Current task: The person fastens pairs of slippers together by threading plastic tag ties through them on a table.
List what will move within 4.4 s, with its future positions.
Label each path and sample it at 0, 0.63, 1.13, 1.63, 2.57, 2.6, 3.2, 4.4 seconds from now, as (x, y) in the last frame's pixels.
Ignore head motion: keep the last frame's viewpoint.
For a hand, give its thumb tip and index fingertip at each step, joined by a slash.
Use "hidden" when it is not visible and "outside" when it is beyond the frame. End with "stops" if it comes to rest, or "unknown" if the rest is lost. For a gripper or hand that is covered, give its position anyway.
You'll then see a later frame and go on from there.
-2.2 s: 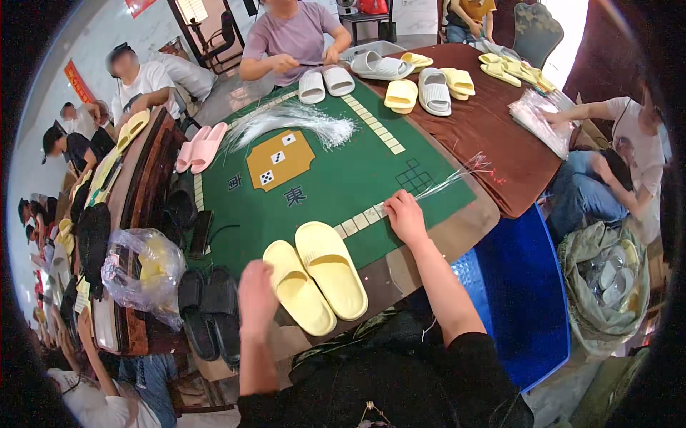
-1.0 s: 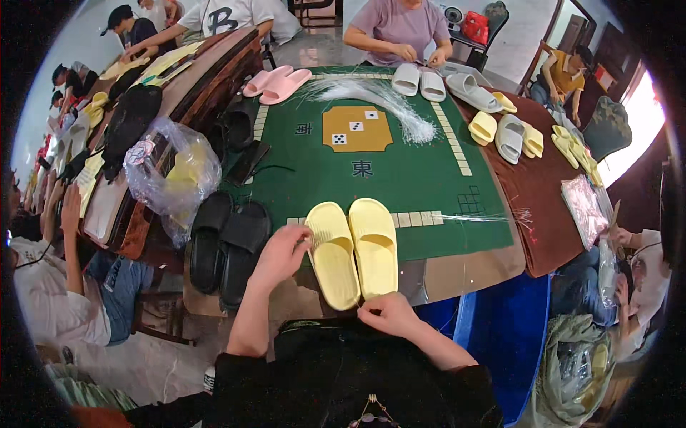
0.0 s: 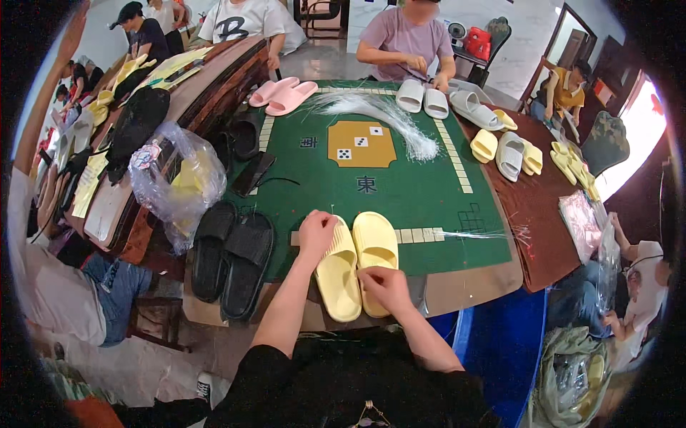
yellow slipper: (339, 270) (353, 277) stops
yellow slipper: (376, 257) (376, 257) (376, 257) (376, 257) (385, 267) (385, 267) (386, 263) (384, 281)
clear plastic tag tie: (346, 246) (333, 213) (332, 216) (338, 218) (382, 241) (381, 241) (364, 217) (367, 216)
left hand: (335, 217)/(330, 220) (335, 218)/(329, 221) (334, 218)/(328, 221) (336, 217)/(331, 219) (379, 236)/(378, 236) (380, 236)/(379, 236) (358, 219)/(361, 215) (354, 216)/(357, 212)
right hand: (362, 276)/(362, 274) (453, 269)/(450, 269) (455, 263)/(450, 264) (426, 274)/(426, 275) (386, 262)/(409, 241) (386, 261)/(409, 241) (394, 267)/(411, 245) (376, 225)/(373, 223)

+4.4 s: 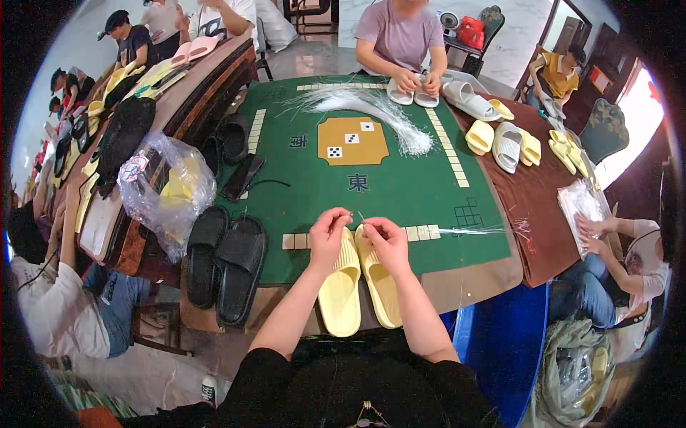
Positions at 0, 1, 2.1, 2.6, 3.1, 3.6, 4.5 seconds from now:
left hand: (345, 217)/(347, 212) (344, 214)/(349, 215) (353, 222)/(355, 223) (354, 223)/(354, 223) (357, 224)/(356, 222) (352, 225)/(350, 227) (347, 220)/(345, 215)

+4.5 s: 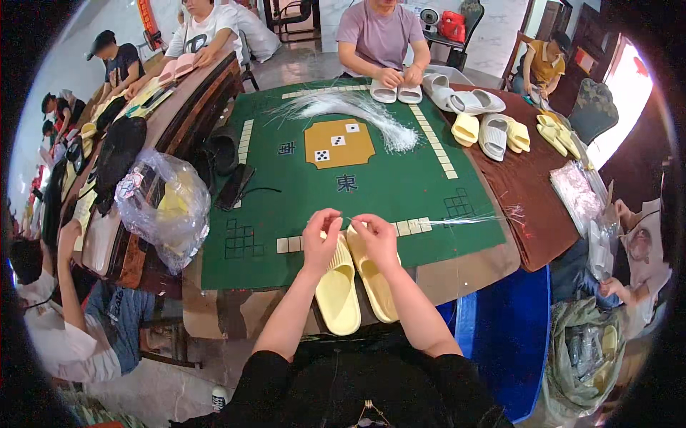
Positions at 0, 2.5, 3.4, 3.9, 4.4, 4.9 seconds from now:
yellow slipper: (463, 133) (468, 140) (445, 151) (340, 217) (332, 221) (339, 234)
yellow slipper: (467, 121) (467, 128) (450, 137) (344, 176) (368, 186) (388, 226)
left hand: (339, 219)/(337, 215) (358, 242)/(343, 217) (361, 237)/(346, 215) (342, 231)/(330, 206) (316, 225)/(315, 207) (310, 223)/(313, 216)
right hand: (355, 223)/(355, 220) (480, 142)/(465, 149) (457, 157)/(454, 156) (350, 240)/(348, 240) (401, 208)/(392, 201) (421, 224)/(411, 217)

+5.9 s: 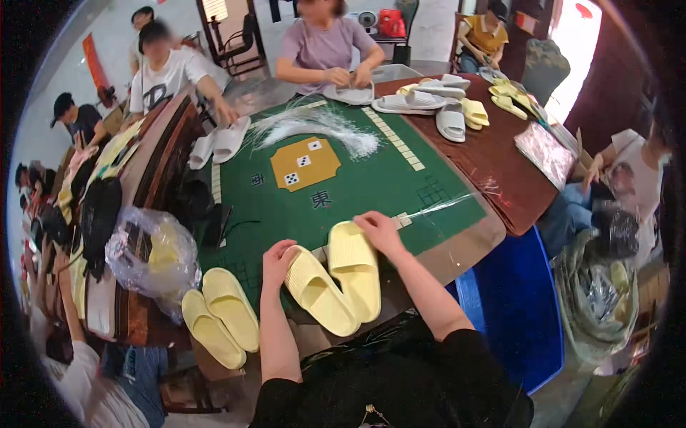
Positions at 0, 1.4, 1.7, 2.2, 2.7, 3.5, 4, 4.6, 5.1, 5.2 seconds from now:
clear plastic tag tie: hidden hidden (335, 215) (273, 268) (333, 282) (320, 275) (319, 261) (311, 242) (349, 244) (348, 247)
left hand: (294, 249)/(293, 243) (387, 224)/(385, 224) (305, 216)/(303, 213) (265, 266)/(262, 265) (315, 275)/(311, 269) (310, 258)/(304, 264) (314, 242)/(311, 245) (306, 241)/(303, 241) (326, 225)/(323, 225) (333, 229)/(328, 228)
right hand: (356, 222)/(361, 223) (419, 221)/(422, 218) (412, 214)/(414, 212) (423, 216)/(424, 208) (363, 295)/(366, 299) (321, 289)/(332, 293) (323, 284)/(331, 287) (442, 250)/(438, 252) (378, 271)/(380, 274) (372, 274)/(376, 276)

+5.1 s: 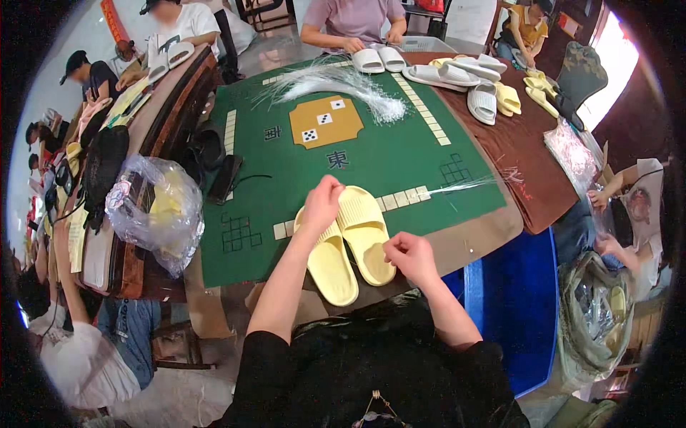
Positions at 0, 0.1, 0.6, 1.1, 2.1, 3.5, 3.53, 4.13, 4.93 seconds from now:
clear plastic tag tie: (359, 212) (357, 215) (358, 218) (347, 205) (333, 196) (326, 208) (326, 209) (328, 200) (334, 199)
left hand: (337, 188)/(333, 188) (343, 193)/(339, 192) (353, 207)/(348, 206) (337, 196)/(335, 194) (327, 192)/(328, 191) (318, 204)/(316, 202) (317, 204)/(315, 202) (320, 199)/(320, 199) (333, 202)/(324, 196)
right hand: (386, 244)/(388, 248) (380, 247)/(383, 249) (366, 230)/(365, 236) (369, 235)/(373, 232) (337, 202)/(335, 204) (332, 210)/(336, 212) (332, 210)/(335, 212) (330, 206)/(332, 198) (343, 194)/(343, 195)

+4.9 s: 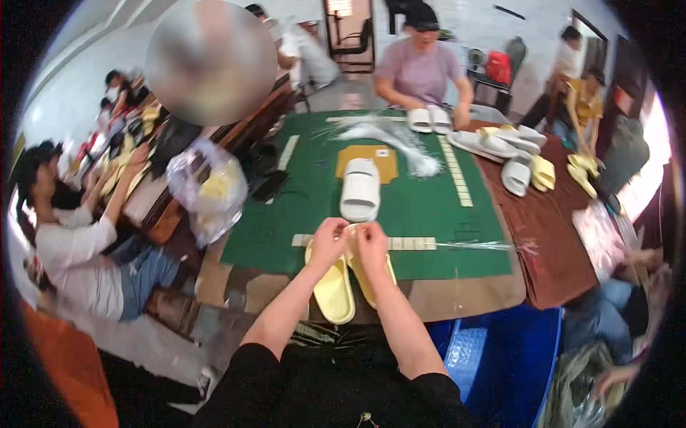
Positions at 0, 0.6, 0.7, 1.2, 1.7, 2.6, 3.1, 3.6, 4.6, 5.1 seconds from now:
left hand: (350, 230)/(345, 223) (249, 296)/(244, 271) (249, 296)/(243, 271) (247, 300)/(244, 272) (239, 307)/(236, 289) (237, 309)/(237, 287) (224, 308)/(227, 306) (97, 290)/(109, 284) (104, 335)/(108, 338) (107, 292)/(125, 307)
right hand: (360, 226)/(361, 228) (421, 275)/(428, 260) (431, 290)/(434, 276) (438, 297)/(437, 281) (444, 322)/(448, 306) (433, 317)/(434, 298) (379, 337)/(387, 333) (191, 329)/(201, 306) (96, 305)/(119, 303) (101, 249)/(115, 256)

